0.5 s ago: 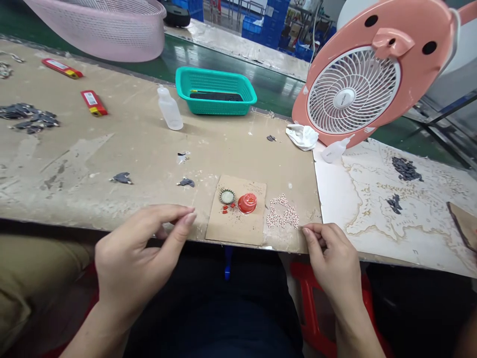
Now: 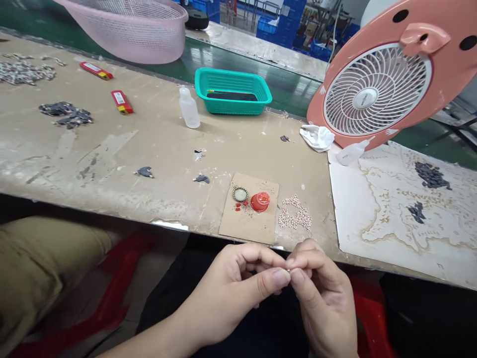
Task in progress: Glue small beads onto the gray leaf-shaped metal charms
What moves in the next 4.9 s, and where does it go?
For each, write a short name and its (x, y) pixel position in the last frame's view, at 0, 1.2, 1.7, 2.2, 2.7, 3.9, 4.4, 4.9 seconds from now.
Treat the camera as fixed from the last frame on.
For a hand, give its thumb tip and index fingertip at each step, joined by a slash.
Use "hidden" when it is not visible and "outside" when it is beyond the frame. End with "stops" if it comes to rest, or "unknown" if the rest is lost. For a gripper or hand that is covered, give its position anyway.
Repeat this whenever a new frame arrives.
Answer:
gray leaf-shaped metal charm: (200, 178) (196, 180) (193, 184) (193, 196) (238, 237) (255, 257) (256, 263) (257, 262)
small pale bead: (288, 271) (281, 228) (267, 200) (264, 199) (278, 223) (262, 258) hidden hidden
left hand: (297, 276)/(293, 281) (199, 187)/(201, 184) (190, 188)/(193, 190) (192, 203)/(192, 200) (236, 239)/(236, 240) (258, 257)/(257, 264) (259, 262)/(254, 269) (256, 266)/(256, 270)
right hand: (290, 271)/(286, 271) (284, 229)/(284, 235) (272, 200)/(270, 207) (270, 200)/(269, 205) (280, 218)/(279, 232) (266, 260)/(263, 267) (268, 265)/(263, 273) (266, 264)/(261, 268)

